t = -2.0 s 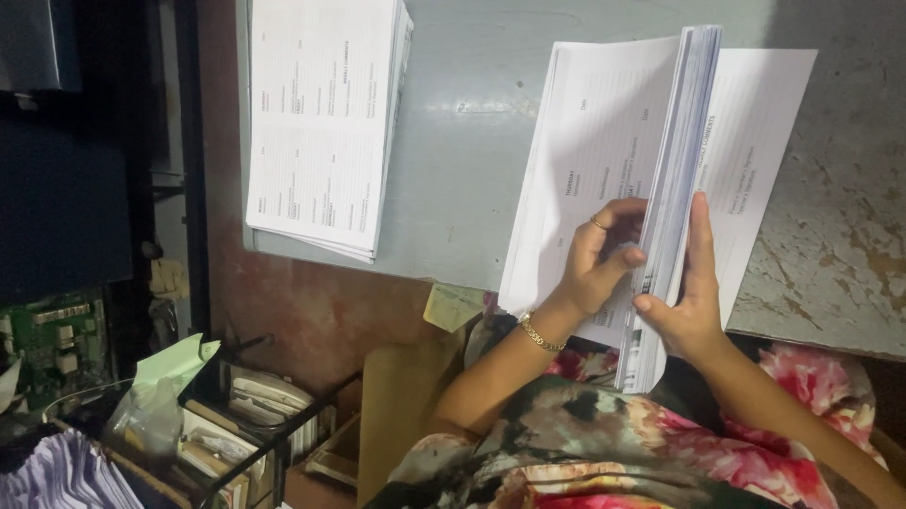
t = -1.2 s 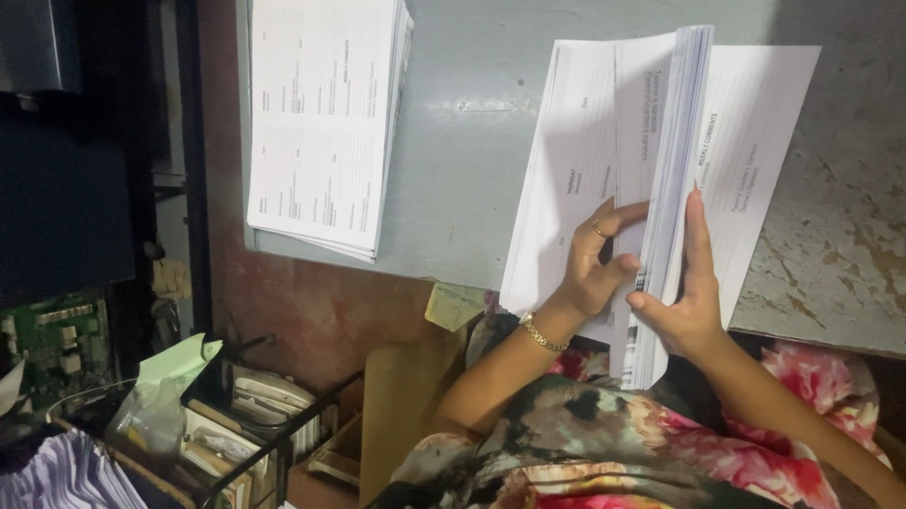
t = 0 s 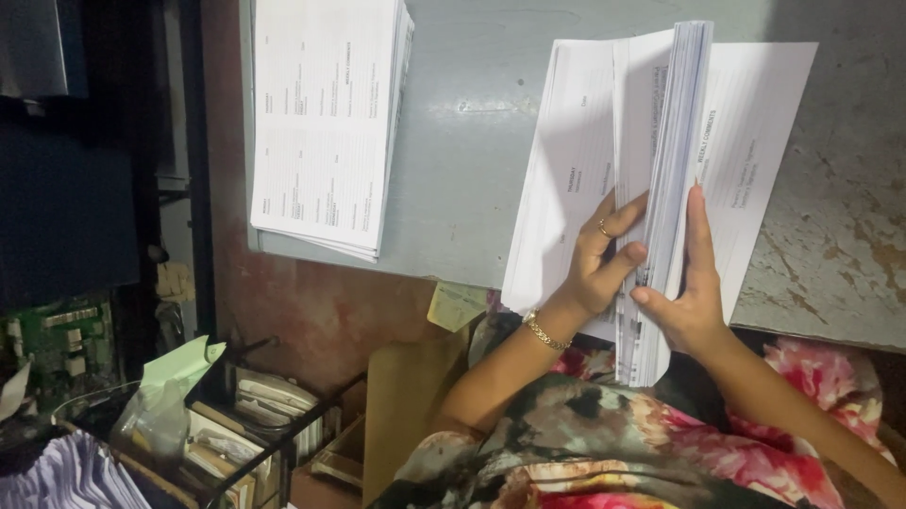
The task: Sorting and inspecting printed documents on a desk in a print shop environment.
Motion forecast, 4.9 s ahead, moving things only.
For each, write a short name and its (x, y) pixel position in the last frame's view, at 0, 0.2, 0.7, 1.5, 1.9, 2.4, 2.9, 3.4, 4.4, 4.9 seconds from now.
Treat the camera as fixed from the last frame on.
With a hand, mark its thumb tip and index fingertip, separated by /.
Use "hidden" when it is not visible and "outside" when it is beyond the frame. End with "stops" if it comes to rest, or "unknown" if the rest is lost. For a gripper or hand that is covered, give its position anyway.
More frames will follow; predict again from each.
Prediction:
thin batch of printed sheets: (660, 202) (660, 202) (659, 204) (659, 204) (659, 203) (655, 205) (657, 205) (657, 204) (658, 212) (645, 234)
left hand: (644, 246)/(659, 192) (627, 231)/(633, 176) (643, 243)/(656, 188) (638, 229)/(638, 170) (654, 252)/(662, 189) (636, 234)/(662, 184) (642, 234)/(642, 170) (656, 245)/(665, 186) (652, 233)/(655, 174) (638, 230)/(594, 153)
right hand: (628, 289)/(702, 189) (633, 288)/(705, 192) (625, 288)/(700, 189) (636, 287)/(707, 190) (633, 286)/(704, 188) (630, 287)/(701, 190) (634, 286)/(705, 189) (635, 285)/(704, 189) (646, 281)/(709, 183) (662, 256)/(680, 197)

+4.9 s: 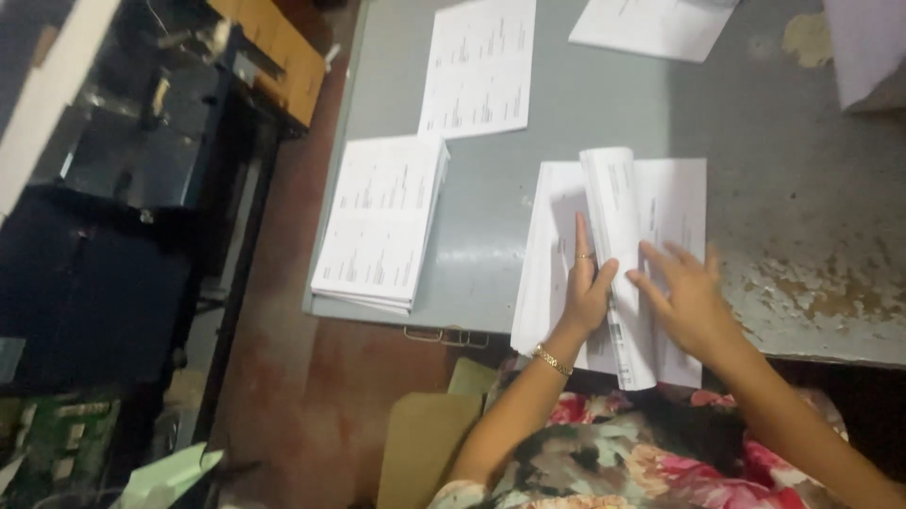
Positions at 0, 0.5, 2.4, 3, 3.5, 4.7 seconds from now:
thin batch of printed sheets: (617, 266) (632, 271) (699, 135) (480, 47) (482, 56) (487, 72)
left hand: (611, 260)/(576, 215) (586, 259)/(576, 222) (515, 192)/(537, 178) (583, 261)/(592, 243) (589, 253)/(599, 238) (593, 265)/(604, 251)
right hand: (630, 276)/(639, 245) (670, 274)/(678, 255) (789, 101)/(818, 139) (531, 55)/(544, 45) (530, 58)/(544, 50) (694, 242)/(689, 255)

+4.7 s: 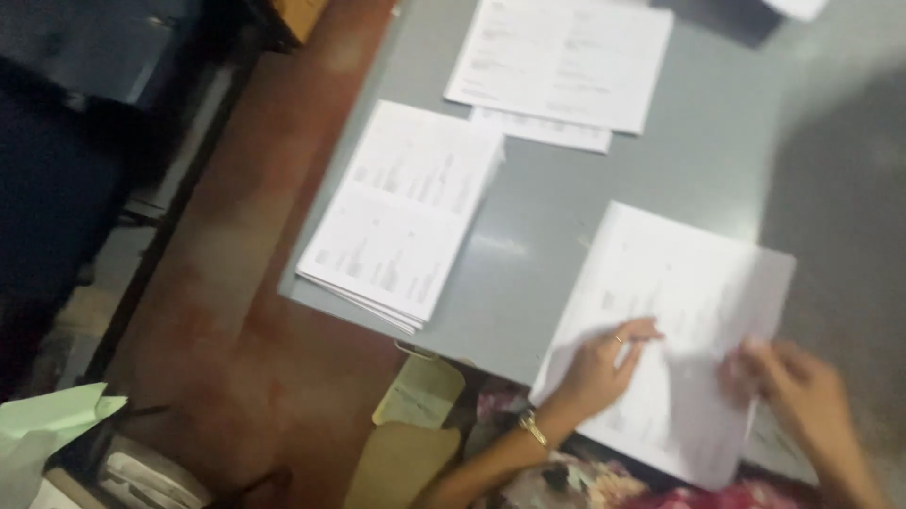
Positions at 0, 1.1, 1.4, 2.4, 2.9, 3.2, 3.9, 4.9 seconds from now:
left hand: (637, 346)/(655, 333) (666, 335)/(679, 321) (677, 333)/(690, 323) (687, 373)/(690, 343) (665, 350)/(661, 304) (652, 351)/(674, 331) (671, 375)/(673, 333) (670, 377)/(674, 335)
right hand: (747, 346)/(732, 355) (714, 454)/(704, 460) (791, 397)/(741, 357) (642, 420)/(713, 329) (667, 425)/(721, 336) (661, 425)/(716, 337) stops

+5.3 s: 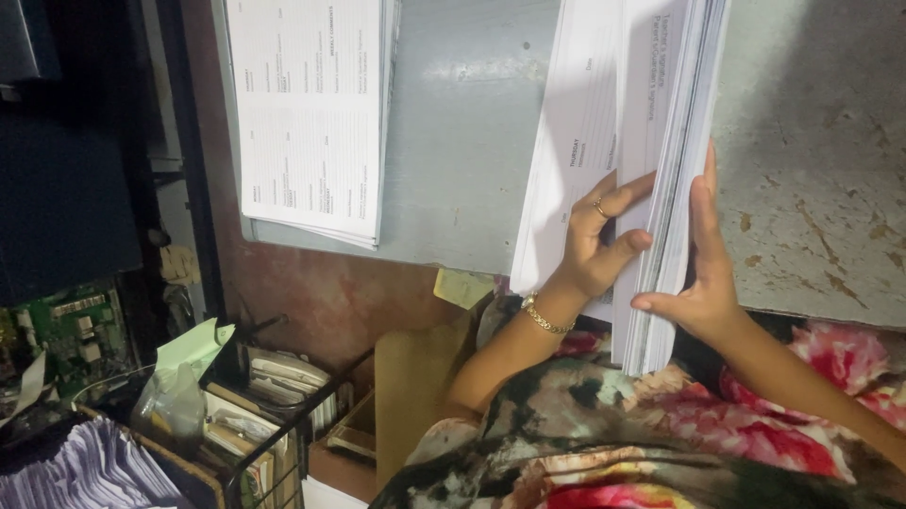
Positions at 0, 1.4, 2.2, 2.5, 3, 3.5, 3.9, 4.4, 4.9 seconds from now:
thick stack of printed sheets: (662, 175) (657, 173) (657, 172) (657, 171) (657, 171) (652, 172) (652, 171) (650, 175) (642, 193)
left hand: (649, 234)/(658, 172) (658, 237)/(667, 171) (656, 230)/(659, 166) (632, 205)/(638, 143) (657, 225)/(662, 156) (653, 232)/(657, 165) (640, 209)/(637, 137) (659, 230)/(657, 164) (627, 204)/(637, 155)
right hand: (635, 305)/(702, 182) (621, 295)/(701, 173) (621, 295)/(702, 173) (624, 294)/(705, 173) (625, 296)/(703, 171) (620, 295)/(694, 171) (628, 300)/(701, 171) (621, 296)/(695, 171) (619, 298)/(687, 171)

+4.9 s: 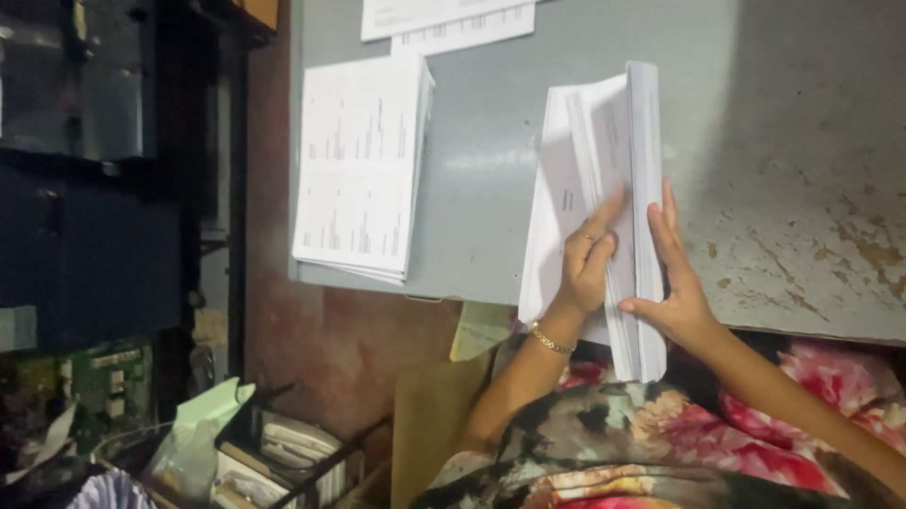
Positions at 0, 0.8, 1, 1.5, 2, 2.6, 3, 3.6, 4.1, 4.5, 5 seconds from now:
left hand: (614, 235)/(618, 198) (630, 231)/(637, 203) (630, 233)/(644, 206) (625, 235)/(645, 189) (626, 229)/(648, 206) (628, 237)/(640, 194) (620, 240)/(642, 198) (618, 240)/(639, 202) (608, 231)/(615, 187) (625, 238)/(635, 191) (623, 237)/(636, 191)

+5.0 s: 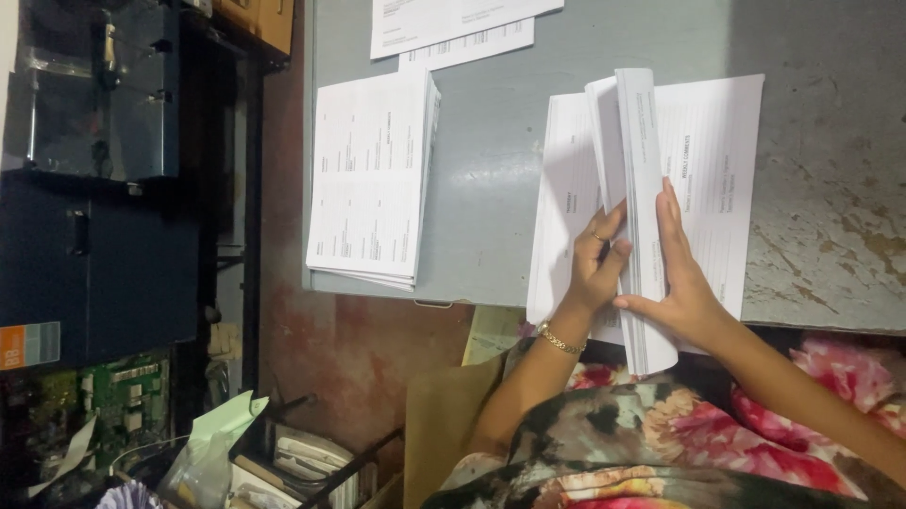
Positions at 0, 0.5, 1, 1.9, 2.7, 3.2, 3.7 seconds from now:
left hand: (624, 234)/(636, 190) (612, 230)/(627, 188) (620, 231)/(628, 191) (615, 231)/(618, 190) (624, 235)/(625, 188) (628, 232)/(617, 179) (622, 236)/(620, 175)
right hand: (610, 303)/(663, 189) (608, 302)/(658, 189) (610, 303)/(660, 189) (609, 305)/(654, 191) (609, 305)/(651, 191) (619, 303)/(663, 188) (671, 268)/(703, 193)

